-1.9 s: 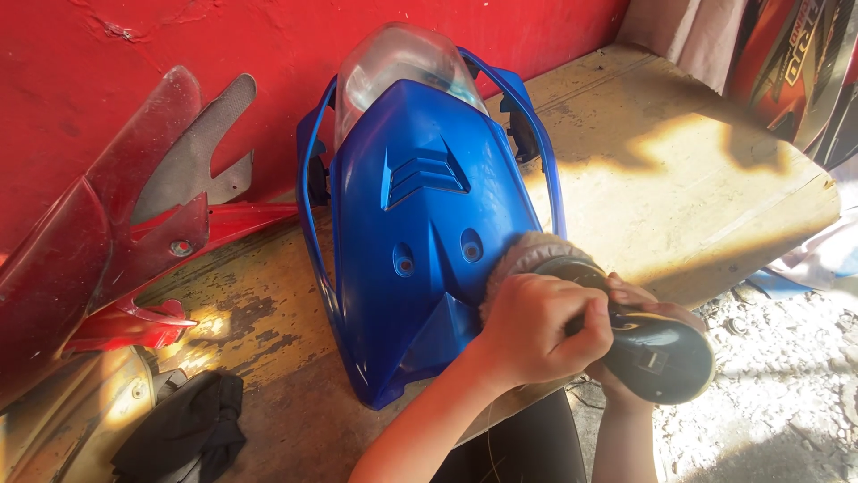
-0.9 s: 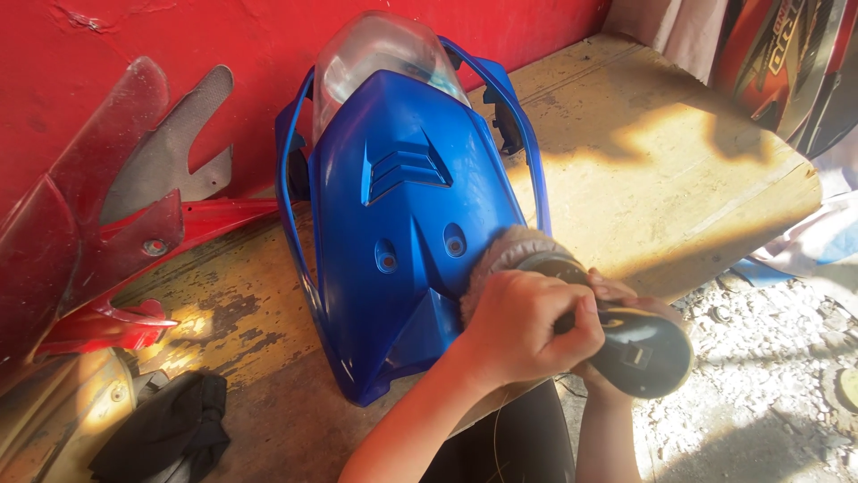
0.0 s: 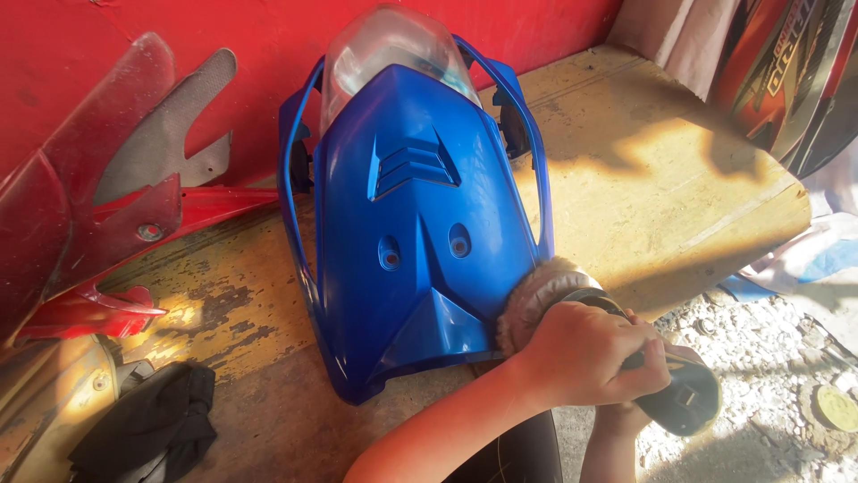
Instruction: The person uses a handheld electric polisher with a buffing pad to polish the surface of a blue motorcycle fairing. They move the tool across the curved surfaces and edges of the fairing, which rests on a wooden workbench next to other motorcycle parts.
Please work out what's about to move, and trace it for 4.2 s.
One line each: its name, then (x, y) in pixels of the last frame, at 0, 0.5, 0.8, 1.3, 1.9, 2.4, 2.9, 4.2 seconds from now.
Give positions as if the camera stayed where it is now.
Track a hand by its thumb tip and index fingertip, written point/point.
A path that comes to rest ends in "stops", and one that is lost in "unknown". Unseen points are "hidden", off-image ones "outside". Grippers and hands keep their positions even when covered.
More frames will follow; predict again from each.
black electric polisher with buffing pad: (611, 349) (623, 357) (619, 328) (629, 319) (626, 292) (620, 283) (610, 275) (584, 243)
left hand: (658, 359)/(638, 356) (678, 370)/(646, 371) (672, 335)/(644, 339) (685, 316)/(659, 325) (683, 282)/(653, 295) (678, 278)/(646, 287) (671, 269)/(641, 274) (631, 229)/(615, 236)
right hand: (634, 354)/(635, 319) (668, 358)/(653, 341) (649, 337)/(642, 304) (684, 323)/(680, 311) (658, 299)/(669, 277) (659, 284)/(663, 267) (635, 293)/(665, 259) (599, 281)/(643, 225)

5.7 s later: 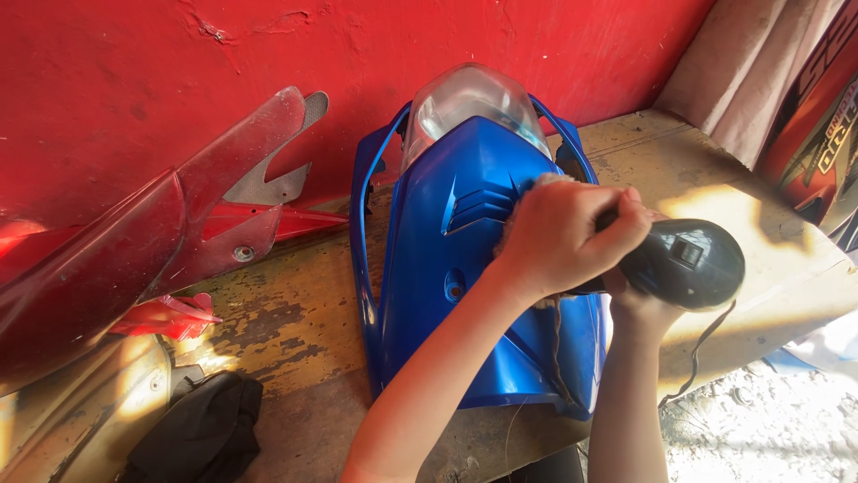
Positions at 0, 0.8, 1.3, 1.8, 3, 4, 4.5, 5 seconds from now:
black electric polisher with buffing pad: (633, 250) (598, 256) (546, 244) (528, 248) (455, 242) (426, 266) (389, 250) (358, 239)
left hand: (641, 205)/(650, 220) (577, 207)/(562, 231) (507, 185)/(520, 201) (482, 192)/(490, 214) (384, 197)/(391, 225) (359, 228)/(369, 255) (314, 222)/(332, 250) (277, 217)/(302, 245)
right hand: (604, 259)/(652, 219) (561, 260)/(609, 220) (517, 258)/(603, 212) (495, 258)/(584, 223) (421, 275)/(483, 206) (400, 296)/(445, 231) (370, 279)/(408, 216) (339, 268)/(365, 201)

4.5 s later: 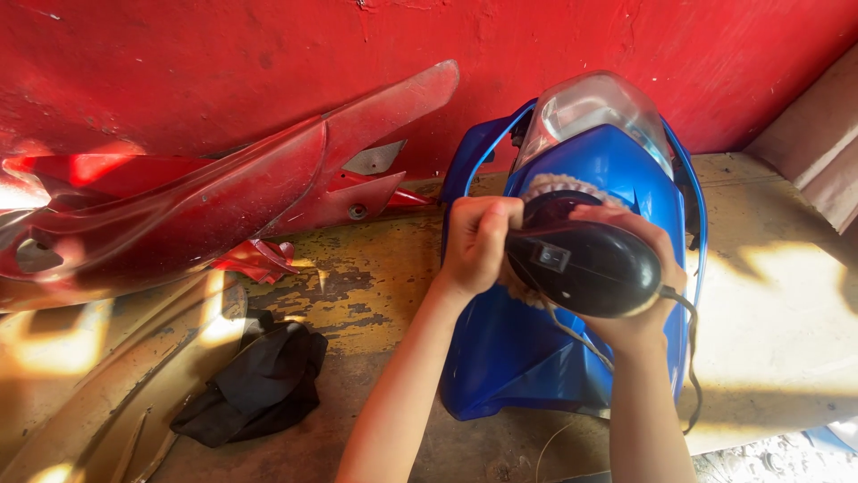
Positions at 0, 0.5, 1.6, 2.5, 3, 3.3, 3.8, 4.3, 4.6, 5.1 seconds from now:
black electric polisher with buffing pad: (575, 250) (539, 232) (491, 238) (471, 284) (474, 306) (459, 299) (468, 319) (475, 362) (446, 365) (439, 372)
left hand: (505, 206)/(500, 236) (460, 193)/(463, 224) (409, 201)/(425, 234) (393, 256)/(408, 280) (392, 276)/(410, 297) (390, 274)/(397, 294) (388, 292)/(402, 312) (398, 338)/(405, 352) (370, 343)/(377, 358) (364, 349)/(373, 367)
right hand: (544, 274)/(609, 221) (511, 256)/(566, 197) (462, 267)/(499, 206) (453, 307)/(467, 256) (455, 329)/(466, 288) (443, 316)/(452, 279) (456, 325)/(469, 300) (465, 369)/(482, 340) (437, 379)/(450, 346) (429, 388)/(441, 360)

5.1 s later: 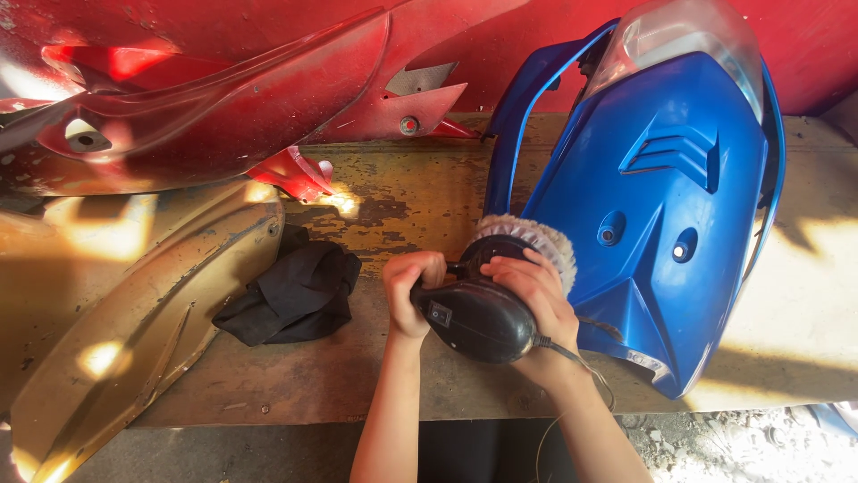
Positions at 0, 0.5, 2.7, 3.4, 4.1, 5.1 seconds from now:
black electric polisher with buffing pad: (491, 295) (496, 326) hidden (677, 268) (606, 245) (567, 247)
blue motorcycle fairing with headlight: (646, 192) (646, 192) (698, 196) (656, 168) stops
left hand: (414, 266)/(418, 289) (418, 306)/(419, 320) (555, 265)/(580, 274) (585, 250)/(610, 212) (535, 209)/(520, 233) (492, 211)/(486, 240)
right hand: (480, 309)/(499, 279) (488, 340)/(502, 311) unknown

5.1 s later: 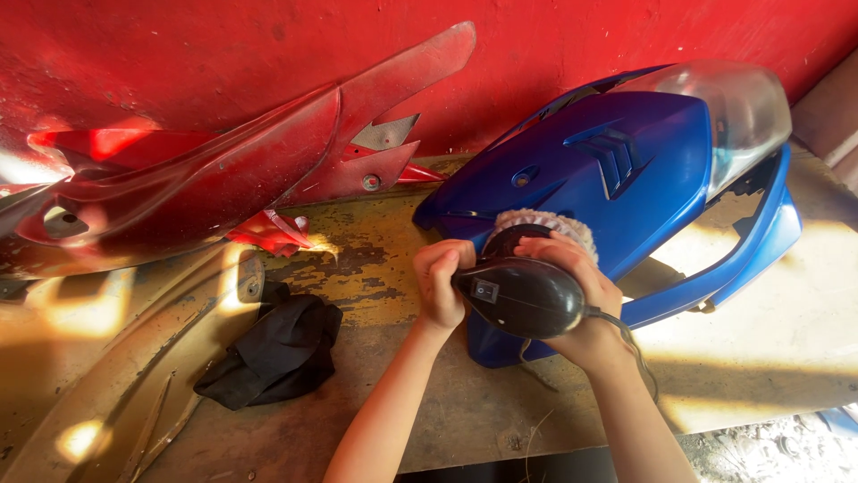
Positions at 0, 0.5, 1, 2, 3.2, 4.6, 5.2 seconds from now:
black electric polisher with buffing pad: (524, 279) (507, 291) (491, 300) (464, 335) (475, 375) (639, 361) (678, 355)
left hand: (453, 252)/(453, 277) (436, 263)/(440, 287) (418, 276)/(428, 297) (390, 316)/(404, 337) (401, 363)/(414, 381) (583, 340)/(565, 351) (628, 329)/(605, 342)
right hand: (505, 294)/(532, 251) (487, 301)/(512, 267) (473, 312)/(494, 282) (451, 351)/(460, 322) (472, 391)/(481, 367) (640, 369)/(663, 349) (689, 362)/(702, 345)

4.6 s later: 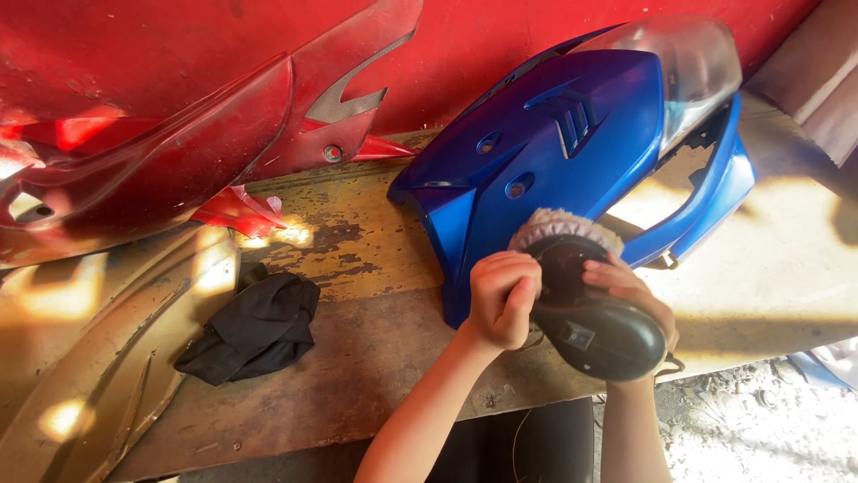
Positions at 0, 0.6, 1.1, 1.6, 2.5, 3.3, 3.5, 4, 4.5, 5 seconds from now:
black electric polisher with buffing pad: (585, 301) (620, 292) (654, 304) (665, 309) (686, 282) (731, 281) (735, 263) (730, 242) (678, 206) (644, 200)
left hand: (528, 282)/(516, 296) (569, 268)/(552, 284) (617, 278)/(606, 290) (637, 284)/(633, 293) (654, 245)/(640, 264) (704, 238)/(680, 257) (710, 224)/(694, 239) (676, 196)/(652, 222) (607, 158)/(592, 190) (573, 149)/(561, 189)
right hand: (588, 310)/(609, 290) (633, 299)/(646, 283) (634, 312)/(681, 294) (635, 314)/(702, 305) (632, 300)/(728, 277) (657, 293)/(759, 273) (665, 282)/(773, 264) (717, 247)/(753, 235) (634, 227)/(706, 179) (604, 217)/(669, 164)

